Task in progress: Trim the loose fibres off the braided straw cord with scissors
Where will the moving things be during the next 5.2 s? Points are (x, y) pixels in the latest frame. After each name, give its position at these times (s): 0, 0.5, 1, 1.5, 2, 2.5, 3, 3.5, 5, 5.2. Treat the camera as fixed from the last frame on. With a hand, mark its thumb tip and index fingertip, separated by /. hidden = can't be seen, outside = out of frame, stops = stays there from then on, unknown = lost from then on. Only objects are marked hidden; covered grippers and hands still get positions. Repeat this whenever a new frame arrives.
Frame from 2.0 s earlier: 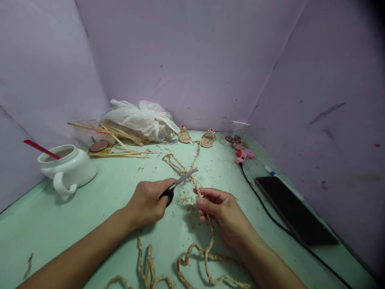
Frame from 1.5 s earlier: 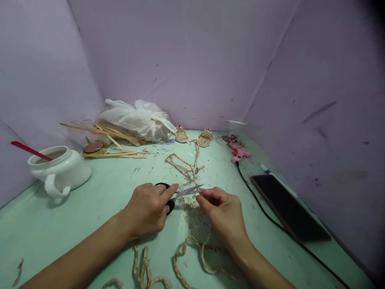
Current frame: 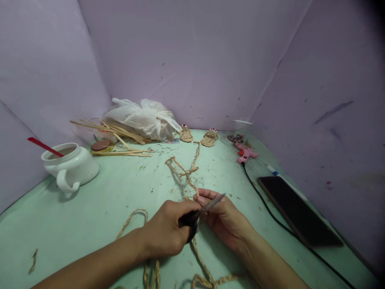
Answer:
black-handled scissors: (200, 213) (169, 179) (165, 174) (165, 173) (174, 173) (184, 193) (185, 193) (183, 196) (181, 187) (186, 192)
braided straw cord: (196, 201) (186, 203) (185, 204) (185, 203) (179, 214) (204, 199) (202, 197) (200, 196) (204, 187) (202, 194)
left hand: (191, 226)/(199, 227) (183, 188)/(174, 178) (180, 184)/(170, 173) (179, 182)/(170, 172) (180, 185)/(176, 173) (175, 206)/(184, 186) (174, 206)/(184, 183) (169, 211)/(183, 187) (169, 202)/(183, 182) (173, 205)/(185, 181)
right hand: (199, 199)/(199, 191) (189, 214)/(186, 199) (186, 218)/(182, 206) (187, 217)/(185, 201) (184, 219)/(176, 217) (200, 192)/(199, 189) (201, 196)/(198, 187) (198, 197)/(197, 194) (202, 191)/(201, 186) (200, 193)/(199, 189)

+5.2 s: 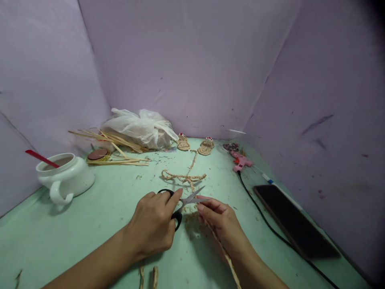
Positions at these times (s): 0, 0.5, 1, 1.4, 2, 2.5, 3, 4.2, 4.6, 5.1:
black-handled scissors: (182, 203) (181, 204) (172, 190) (175, 200) (183, 206) (182, 206) (182, 206) (170, 189) (172, 191) (184, 210)
braided straw cord: (199, 205) (197, 207) (194, 204) (183, 216) (190, 209) (199, 210) (197, 212) (204, 206) (209, 207) (204, 199)
left hand: (169, 217)/(182, 192) (168, 220)/(181, 192) (176, 208)/(178, 198) (189, 221)/(182, 199) (191, 223)/(184, 202) (170, 222)/(181, 201) (168, 220)/(181, 197) (166, 204)/(174, 192) (166, 205)/(174, 193) (170, 220)/(184, 204)
right hand: (196, 205)/(196, 200) (194, 207)/(194, 204) (193, 209)/(193, 205) (185, 215)/(180, 209) (188, 215)/(187, 198) (197, 208)/(194, 193) (195, 212)/(191, 202) (203, 205)/(195, 190) (211, 192)/(205, 185) (198, 207)/(195, 207)

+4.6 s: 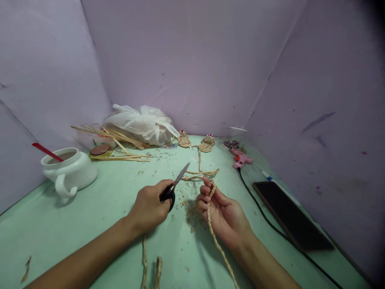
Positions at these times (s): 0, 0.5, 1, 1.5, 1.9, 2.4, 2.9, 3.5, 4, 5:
black-handled scissors: (174, 185) (185, 203) (185, 199) (184, 200) (184, 201) (176, 191) (183, 199) (184, 200) (183, 204) (170, 184)
braided straw cord: (209, 201) (205, 193) (199, 199) (198, 200) (199, 198) (186, 209) (189, 207) (199, 200) (198, 203) (184, 207)
left hand: (168, 199)/(175, 188) (172, 213)/(185, 198) (173, 212)/(183, 193) (171, 214)/(184, 191) (172, 214)/(185, 193) (187, 204)/(181, 189) (195, 216)/(186, 198) (173, 216)/(184, 195) (169, 216)/(185, 197) (184, 195)/(176, 181)
right hand: (212, 186)/(206, 180) (198, 201)/(196, 201) (197, 201)/(198, 198) (196, 200)/(198, 194) (196, 199)/(200, 198) (183, 213)/(189, 213) (189, 205)/(186, 205) (195, 201)/(196, 196) (193, 205)/(194, 202) (183, 214)/(181, 216)

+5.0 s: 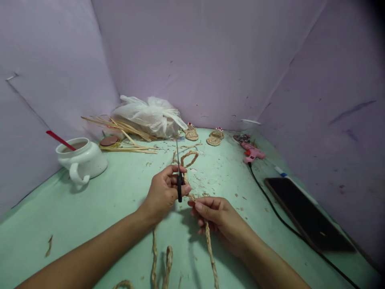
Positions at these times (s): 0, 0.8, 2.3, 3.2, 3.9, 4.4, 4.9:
black-handled scissors: (179, 175) (173, 168) (193, 195) (189, 195) (172, 171) (166, 165) (176, 172)
braided straw cord: (193, 199) (191, 199) (209, 198) (208, 199) (188, 204) (186, 212) (188, 200)
left hand: (193, 187)/(184, 172) (187, 178)/(178, 165) (180, 207)/(192, 189) (174, 204)/(190, 191) (185, 179)/(176, 167) (180, 177)/(172, 164) (190, 180)/(178, 168)
right hand: (192, 205)/(190, 207) (194, 202)/(190, 203) (206, 196)/(206, 190) (203, 201)/(202, 196) (188, 211)/(185, 213) (183, 232)/(189, 233) (186, 211)/(181, 209)

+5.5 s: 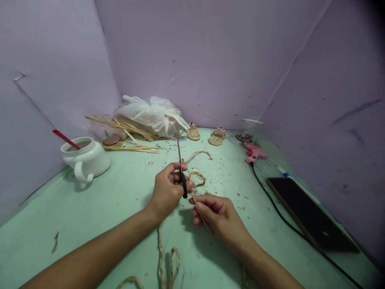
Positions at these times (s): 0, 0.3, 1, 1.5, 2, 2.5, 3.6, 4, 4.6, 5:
black-handled scissors: (182, 172) (188, 176) (192, 190) (190, 185) (192, 189) (185, 177) (190, 186) (182, 173) (189, 186) (191, 188)
braided straw cord: (194, 197) (199, 195) (211, 191) (210, 190) (210, 193) (210, 190) (211, 187) (209, 184) (200, 189) (204, 191)
left hand: (197, 183)/(184, 171) (198, 185)/(191, 176) (181, 200)/(193, 181) (176, 195)/(194, 180) (181, 201)/(193, 178) (177, 188)/(187, 178) (178, 196)/(191, 177) (187, 185)/(188, 176) (202, 200)/(194, 185) (202, 200)/(195, 187)
right hand: (193, 203)/(189, 205) (198, 199)/(197, 198) (207, 191)/(207, 186) (207, 193)/(206, 187) (207, 193)/(206, 190) (209, 192)/(207, 188) (211, 190)/(206, 179) (209, 190)/(204, 182) (205, 195)/(202, 176) (203, 197)/(205, 172)

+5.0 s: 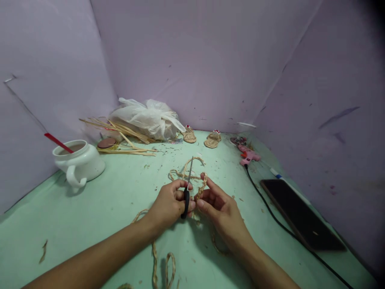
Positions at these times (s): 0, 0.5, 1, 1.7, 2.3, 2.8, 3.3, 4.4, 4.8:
black-handled scissors: (187, 191) (189, 188) (179, 177) (191, 194) (190, 196) (193, 198) (184, 182) (186, 193) (189, 197)
braided straw cord: (199, 193) (201, 195) (189, 204) (203, 196) (204, 193) (205, 193) (204, 190) (204, 193) (205, 189)
left hand: (198, 203)/(191, 190) (188, 200)/(190, 184) (194, 190)/(184, 177) (179, 207)/(190, 185) (177, 210)/(189, 188) (179, 211)/(194, 204) (180, 196)/(187, 188) (172, 205)/(187, 185) (172, 208)/(190, 201)
right hand: (198, 200)/(201, 175) (198, 200)/(200, 188) (189, 216)/(184, 222) (203, 195)/(202, 193) (201, 196)/(202, 197) (202, 196)/(205, 195) (204, 192)/(199, 188) (205, 195)/(199, 191) (207, 193)/(204, 195)

